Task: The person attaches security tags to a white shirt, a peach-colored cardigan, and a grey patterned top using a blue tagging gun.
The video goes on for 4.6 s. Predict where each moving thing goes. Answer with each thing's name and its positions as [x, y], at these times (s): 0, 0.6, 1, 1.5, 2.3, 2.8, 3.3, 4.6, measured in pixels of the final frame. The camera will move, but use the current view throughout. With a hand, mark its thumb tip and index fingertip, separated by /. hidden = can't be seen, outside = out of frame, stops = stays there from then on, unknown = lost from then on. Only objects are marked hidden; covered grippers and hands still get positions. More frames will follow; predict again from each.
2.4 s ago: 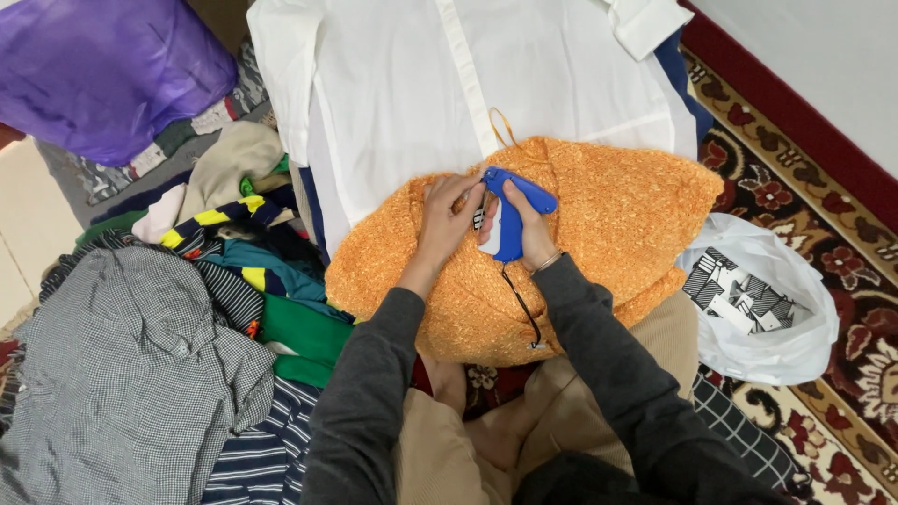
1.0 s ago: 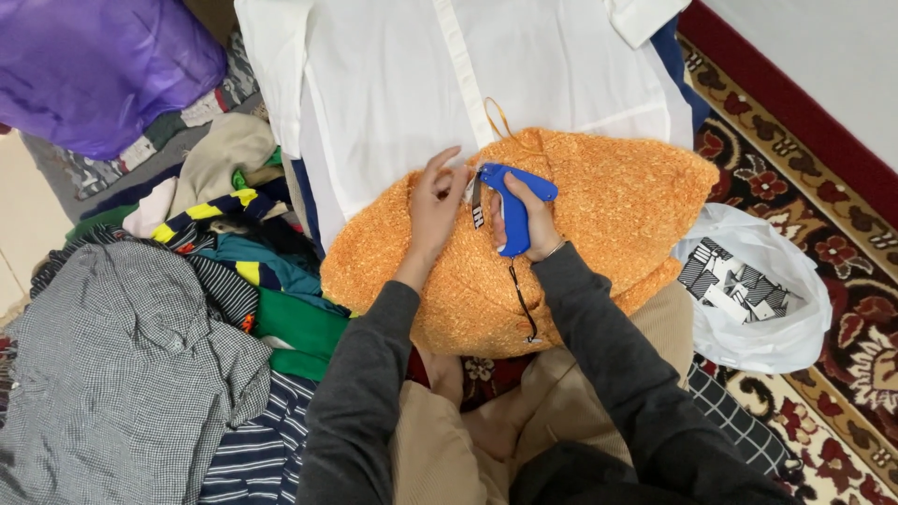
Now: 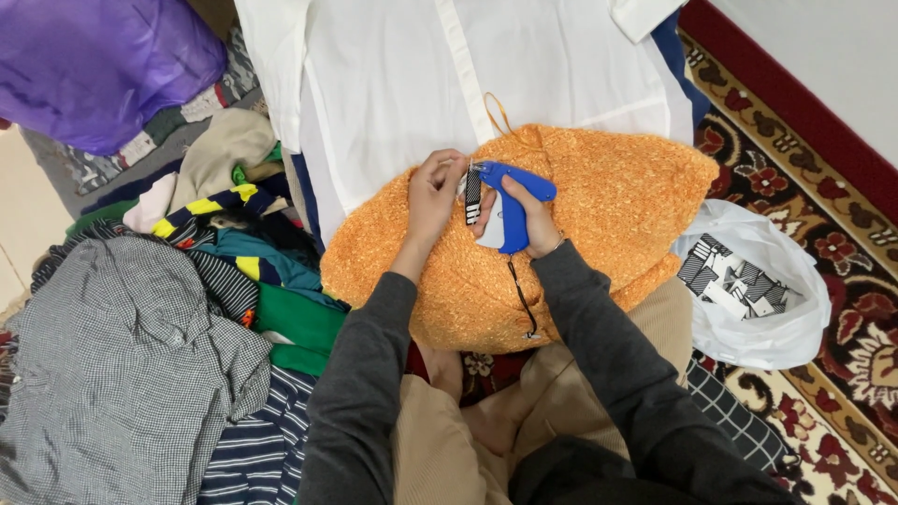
blue tagging gun: [509, 201] [513, 200] [514, 200] [516, 201] [524, 205] [535, 207] [534, 205] [536, 196]
left hand: [463, 161]/[464, 157] [453, 156]/[456, 155] [459, 156]/[469, 160] [467, 162]/[471, 169] [464, 161]/[465, 173] [464, 162]/[465, 173] [462, 176]/[472, 192] [490, 206]/[481, 204]
right hand: [500, 177]/[478, 203] [510, 179]/[485, 204] [512, 179]/[487, 206] [515, 178]/[489, 204] [536, 178]/[495, 203] [548, 188]/[511, 209] [545, 186]/[509, 206] [549, 174]/[511, 193]

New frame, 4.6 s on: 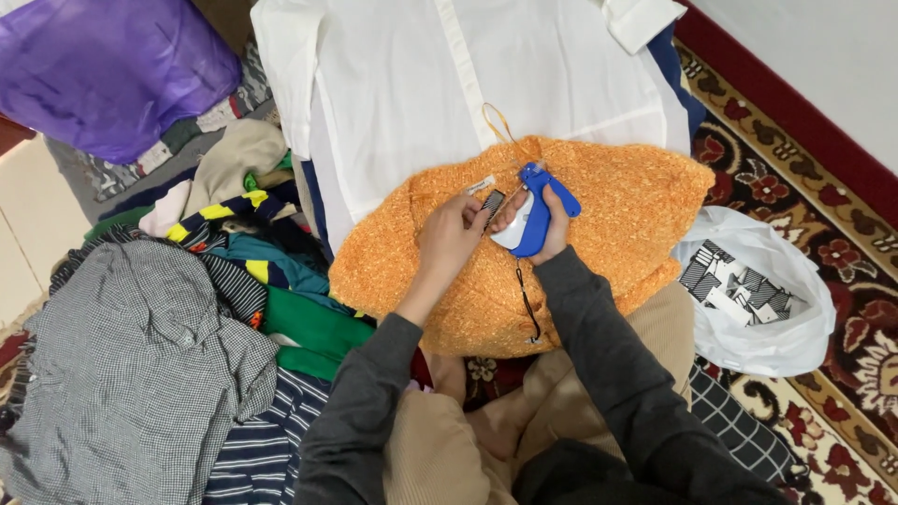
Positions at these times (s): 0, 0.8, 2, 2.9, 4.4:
blue tagging gun: [536, 206] [556, 206] [639, 184] [630, 164] [701, 182]
black-and-white striped tag: [491, 206] [493, 224] [489, 238] stops
left hand: [491, 216]/[482, 214] [495, 231]/[474, 226] [403, 232]/[396, 199] [385, 283]/[363, 277] [378, 262]/[377, 248]
right hand: [549, 185]/[512, 204] [558, 185]/[527, 200] [602, 182]/[622, 162] [609, 187]/[625, 153] [655, 186]/[674, 151]

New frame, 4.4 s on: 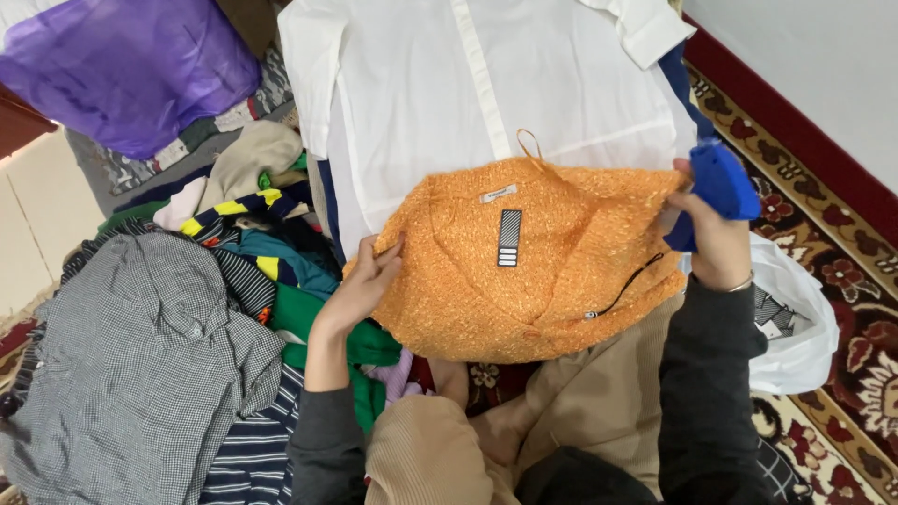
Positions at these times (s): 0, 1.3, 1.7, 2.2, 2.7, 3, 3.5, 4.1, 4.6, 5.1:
blue tagging gun: [716, 189] [765, 284] [618, 273] [601, 246] [645, 215] [655, 171] [640, 57] outside outside outside
peach knitted cardigan: [526, 260] [520, 258] [521, 257] [522, 259] [523, 250] [530, 221] [513, 150] [485, 84] [464, 58] [469, 95]
black-and-white striped tag: [508, 238] [508, 238] [508, 238] [508, 238] [509, 226] [517, 174] [492, 70] outside outside outside
left hand: [398, 256]/[396, 244] [398, 259]/[395, 242] [405, 260]/[389, 233] [405, 261]/[389, 233] [410, 263]/[386, 221] [425, 226]/[376, 178] [384, 118]/[319, 71] [351, 22]/outside outside [360, 11]/outside
right hand: [671, 193]/[690, 160] [718, 255]/[749, 233] [598, 266]/[631, 229] [610, 257]/[603, 229] [639, 227]/[643, 186] [649, 149]/[661, 116] [630, 24]/[645, 2] outside outside outside

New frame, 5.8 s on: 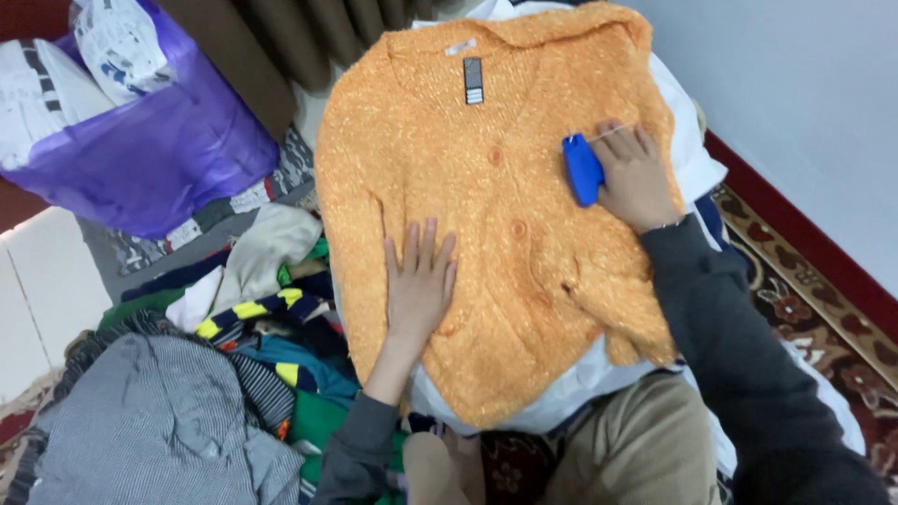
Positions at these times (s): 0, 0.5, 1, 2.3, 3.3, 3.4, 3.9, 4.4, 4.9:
blue tagging gun: [582, 170] [664, 299] [703, 355] [843, 350] [631, 373] [625, 372] [588, 319] [638, 342] [763, 397]
peach knitted cardigan: [502, 203] [494, 194] [490, 198] [510, 223] [506, 217] stops
left hand: [456, 264]/[454, 234] [456, 350]/[416, 333] [506, 395]/[468, 367] [400, 395]/[396, 355] [436, 371]/[387, 345] [441, 361]/[398, 343] [508, 338]/[478, 295] [505, 338]/[489, 301] [585, 371]/[583, 329]
right hand: [610, 182]/[588, 141] [646, 310]/[660, 276] [669, 346]/[678, 343] [794, 326]/[811, 335] [609, 370]/[617, 353] [599, 370]/[609, 351] [610, 346]/[601, 301] [634, 356]/[653, 303] [720, 391]/[727, 382]

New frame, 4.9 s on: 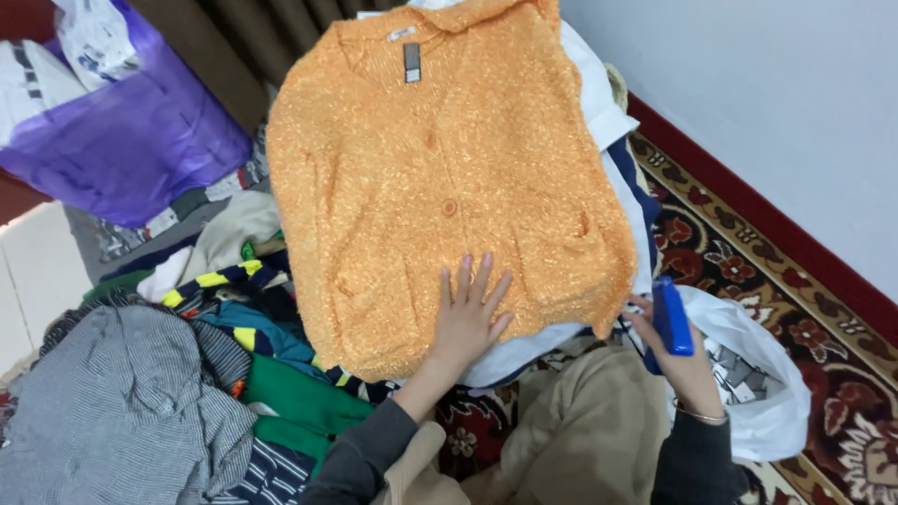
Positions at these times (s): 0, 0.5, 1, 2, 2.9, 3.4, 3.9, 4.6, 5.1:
blue tagging gun: [669, 320] [726, 362] [772, 395] [502, 278] [490, 278] [379, 340] [228, 402] [192, 427] [207, 411]
grey checked top: [119, 414] [119, 414] [119, 414] [119, 414] [119, 414] [119, 414] [128, 441] stops
left hand: [516, 315]/[511, 273] [515, 318]/[512, 274] [519, 319]/[515, 274] [516, 318]/[506, 280] [492, 342]/[487, 303] [297, 381]/[284, 366] outside outside outside
right hand: [632, 319]/[640, 311] [663, 356]/[665, 331] [715, 385]/[700, 354] [495, 288]/[501, 245] [480, 290]/[497, 255] [361, 347]/[357, 316] [224, 437]/[224, 407] [167, 466]/[185, 429] [191, 447]/[202, 421]

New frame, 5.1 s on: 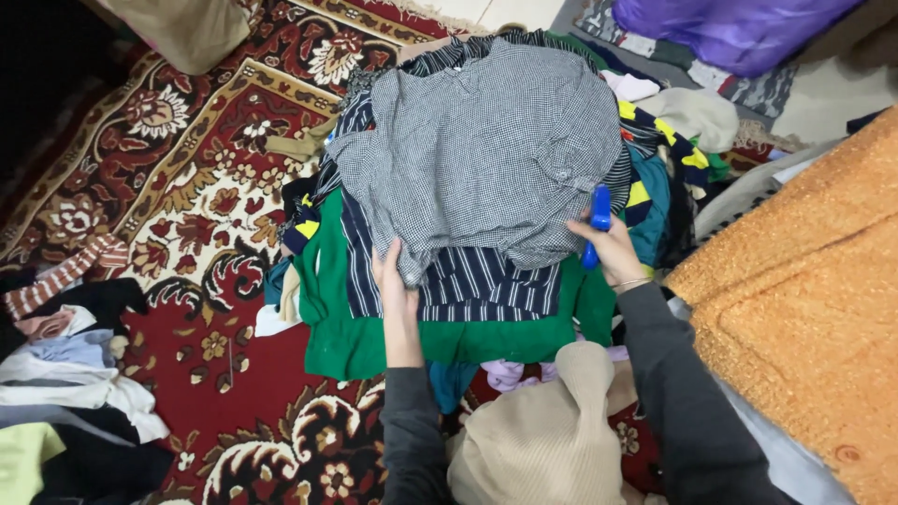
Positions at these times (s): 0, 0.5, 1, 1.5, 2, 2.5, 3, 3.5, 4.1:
blue tagging gun: [599, 217] [627, 268] [617, 244] [626, 234] [642, 259] [635, 225] [620, 228] [590, 229] [612, 266]
grey checked top: [480, 151] [496, 193] [494, 203] [494, 206] [497, 225] [504, 237] [511, 252] [523, 259] [522, 265]
left hand: [400, 239]/[381, 232] [445, 275]/[435, 270] [449, 257]/[438, 261] [459, 256]/[436, 258] [445, 265]/[432, 255] [445, 237]/[378, 235] [411, 264]/[413, 249] [483, 255]/[417, 223] [484, 271]/[462, 272]
right hand: [563, 222]/[580, 216] [598, 299]/[607, 278] [586, 250]/[600, 243] [587, 236]/[605, 227] [614, 277]/[624, 250] [600, 233]/[625, 206] [587, 224]/[608, 222] [554, 244]/[611, 208] [580, 273]/[594, 265]

